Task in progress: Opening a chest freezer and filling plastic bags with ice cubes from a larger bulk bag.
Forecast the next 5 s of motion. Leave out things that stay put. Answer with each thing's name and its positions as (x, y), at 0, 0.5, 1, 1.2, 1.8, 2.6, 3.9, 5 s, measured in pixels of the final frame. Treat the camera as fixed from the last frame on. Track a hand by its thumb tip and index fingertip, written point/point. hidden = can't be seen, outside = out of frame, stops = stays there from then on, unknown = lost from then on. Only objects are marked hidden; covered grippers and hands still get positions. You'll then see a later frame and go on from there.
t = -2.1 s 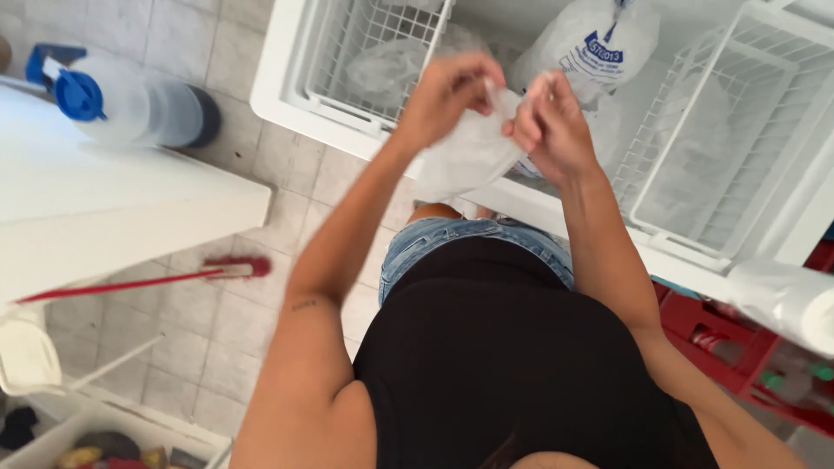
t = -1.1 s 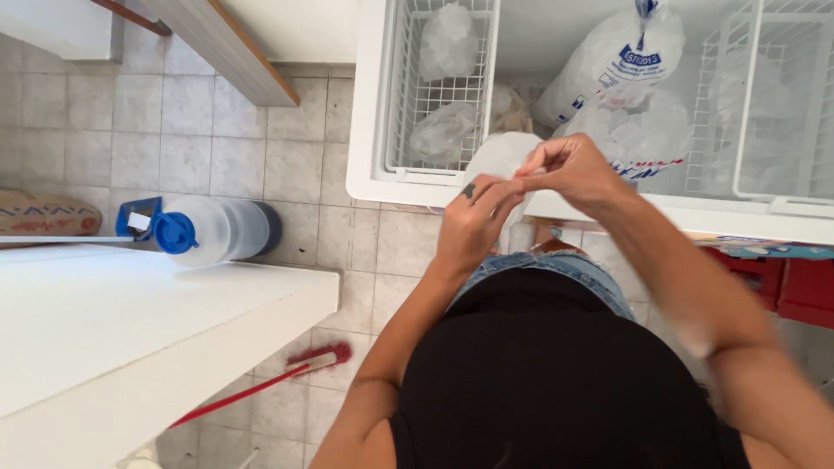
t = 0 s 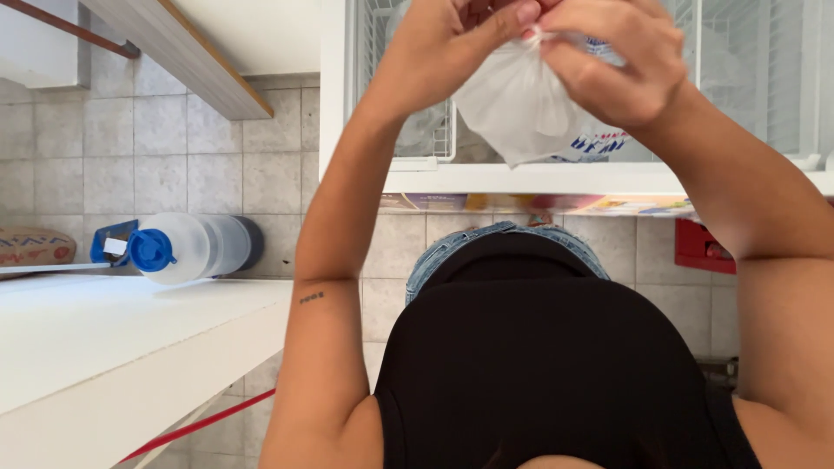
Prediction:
small knotted clear bag of ice: (519, 104) (539, 135) (535, 78) (517, 103) (496, 161) (501, 176) (422, 76) (410, 77)
crumpled empty clear plastic bag: (420, 128) (420, 128) (420, 128) (420, 128) (420, 128) (420, 128) (420, 128) (480, 50)
left hand: (532, 10)/(537, 15) (551, 65)/(570, 44) (487, 28)/(475, 42) (480, 70)/(474, 79) (489, 122)/(490, 127) (463, 128)/(505, 92) (406, 45)/(407, 39) (435, 60)/(438, 83)
right hand: (550, 19)/(551, 42) (627, 35)/(614, 54) (572, 67)/(631, 88) (528, 63)/(529, 83) (485, 146)/(487, 150) (483, 124)/(508, 144) (663, 190)/(664, 201) (518, 62)/(538, 49)

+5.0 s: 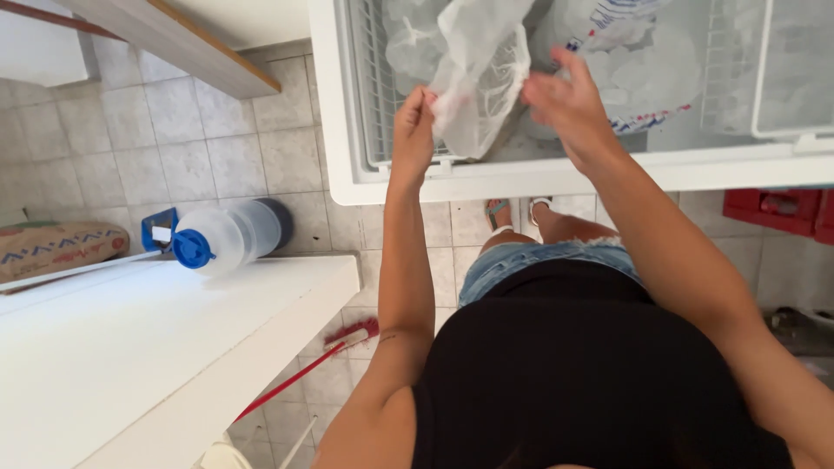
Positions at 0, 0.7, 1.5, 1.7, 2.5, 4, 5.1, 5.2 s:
crumpled empty clear plastic bag: (480, 78) (589, 116) hidden hidden (631, 43) outside outside outside
small crumpled clear plastic bag: hidden (444, 126) (429, 117) (440, 64) (565, 29) hidden hidden hidden
left hand: (429, 94)/(436, 118) (516, 116)/(501, 92) (426, 121)/(434, 109) (426, 62)/(413, 64) (552, 39)/(554, 59) (693, 42)/(689, 43) outside outside
right hand: (526, 89)/(551, 56) (637, 87)/(645, 73) unknown

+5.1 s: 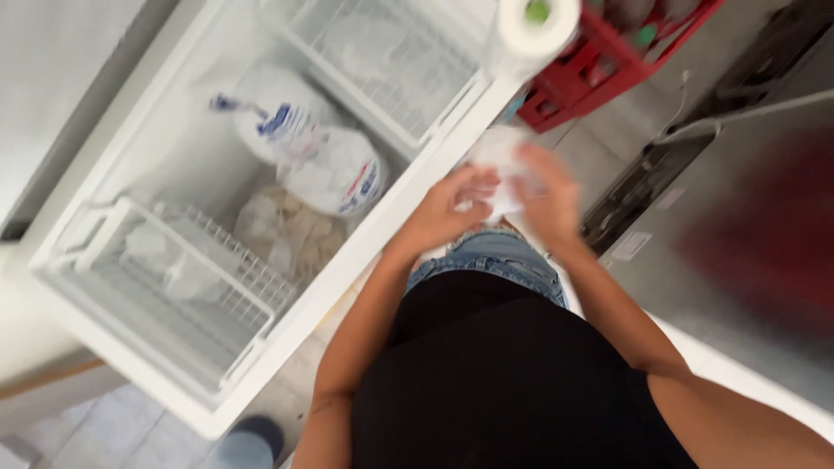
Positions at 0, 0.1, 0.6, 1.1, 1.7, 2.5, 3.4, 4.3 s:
crumpled empty clear plastic bag: (502, 169) (598, 93) outside outside outside hidden hidden hidden
open clear plastic bag: (371, 52) (371, 52) (371, 52) (365, 51) outside (255, 266) (249, 247) (229, 231)
left hand: (488, 206)/(485, 173) (479, 178)/(482, 153) (416, 97)/(423, 94) (403, 48)/(394, 37) (304, 47)/(300, 1) (279, 299)/(250, 273) (282, 281)/(258, 260) (282, 247)/(224, 226)
right hand: (516, 173)/(527, 145) (604, 107)/(614, 86) (598, 8)/outside outside outside (336, 171)/(327, 154) (342, 182)/(331, 160) (266, 224)/(247, 216)

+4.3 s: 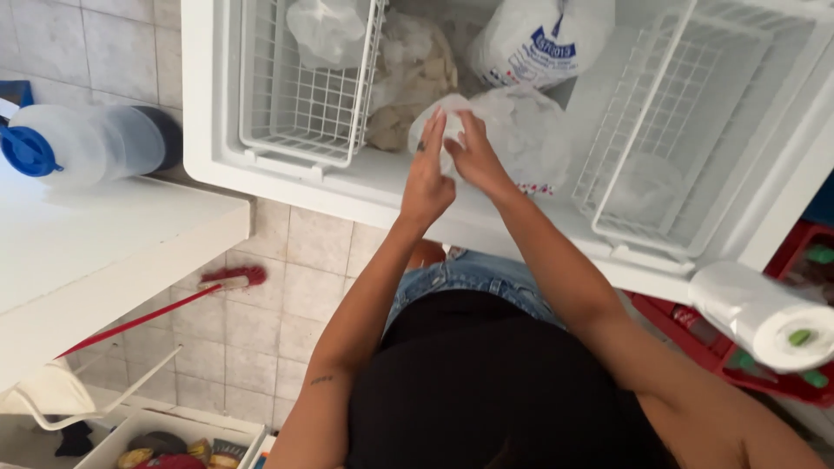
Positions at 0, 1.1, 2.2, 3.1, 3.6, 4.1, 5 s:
open clear plastic bag: (443, 130) (434, 146) (427, 134) (434, 139) (428, 137) (436, 148) (431, 153)
left hand: (440, 176)/(442, 116) (407, 191)/(407, 131) (397, 182)/(397, 121) (401, 179)/(401, 121) (401, 178)/(400, 121) (402, 183)/(404, 126) (401, 197)/(397, 139)
right hand: (450, 139)/(449, 111) (488, 128)/(488, 101) (479, 120)/(498, 80) (486, 132)/(473, 120) (501, 100)/(500, 101) (501, 146)/(496, 136) (531, 128)/(514, 120)

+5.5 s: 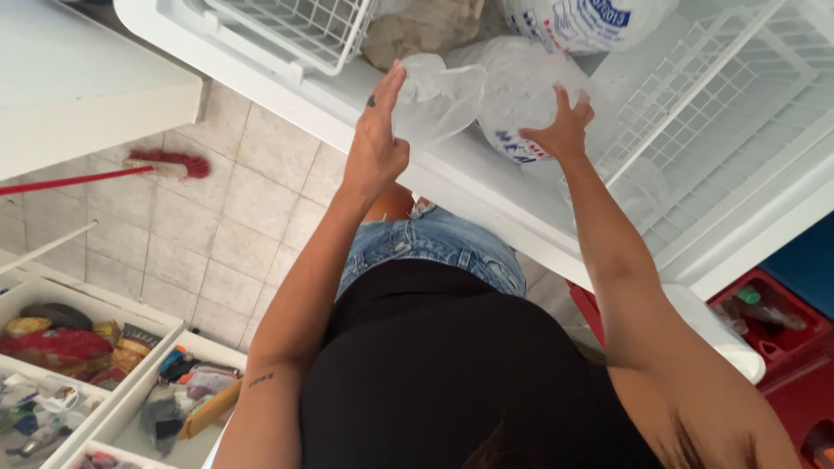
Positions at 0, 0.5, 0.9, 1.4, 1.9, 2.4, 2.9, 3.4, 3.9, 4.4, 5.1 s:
handful of ice cubes: hidden hidden hidden (531, 81) (547, 107) hidden hidden hidden hidden hidden hidden
left hand: (387, 138)/(402, 70) (392, 133)/(412, 63) (392, 130)/(411, 58) (394, 130)/(415, 59) (403, 125)/(432, 63) (400, 134)/(437, 76) (384, 144)/(406, 76) (382, 142)/(411, 75) (379, 139)/(402, 73) (375, 146)/(399, 72) (378, 144)/(397, 76)
right hand: (523, 130)/(550, 82) (506, 127)/(530, 68) (510, 125)/(526, 74) (527, 105)/(520, 79) (526, 111)/(529, 91) (511, 108)/(501, 93) (526, 107)/(576, 73) (494, 134)/(540, 82) (494, 146)/(521, 101) (486, 141)/(512, 119) (489, 148)/(493, 137)

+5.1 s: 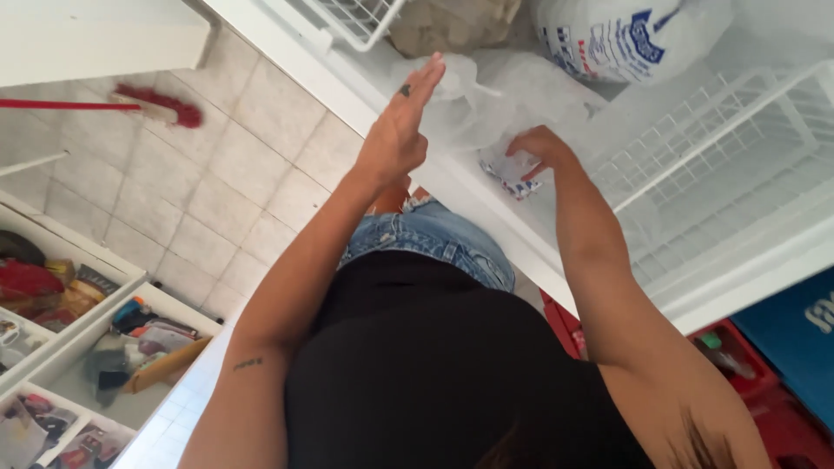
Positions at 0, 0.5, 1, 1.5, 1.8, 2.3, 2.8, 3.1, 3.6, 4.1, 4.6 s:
open clear plastic bag: (463, 104) (462, 108) (444, 124) (464, 120) (467, 129) (469, 126) (462, 107) (456, 102) (454, 98) (458, 91) (469, 113)
handful of ice cubes: (521, 159) (544, 153) hidden hidden hidden hidden hidden hidden hidden hidden hidden
left hand: (401, 129)/(436, 65) (407, 133)/(446, 72) (405, 147)/(444, 87) (402, 146)/(440, 86) (406, 153)/(452, 95) (402, 147)/(442, 86) (395, 143)/(430, 75) (392, 134)/(428, 62) (394, 133)/(429, 60) (394, 134)/(428, 62) (410, 139)/(447, 69)
right hand: (503, 153)/(508, 143) (551, 148)/(543, 125) (503, 137)/(483, 106) (548, 118)/(579, 97) (500, 114)/(534, 65) (497, 108)/(508, 81) (487, 120)/(500, 93) (486, 145)/(495, 116) (511, 144)/(516, 117) (524, 146)/(514, 127) (523, 148)/(539, 116)

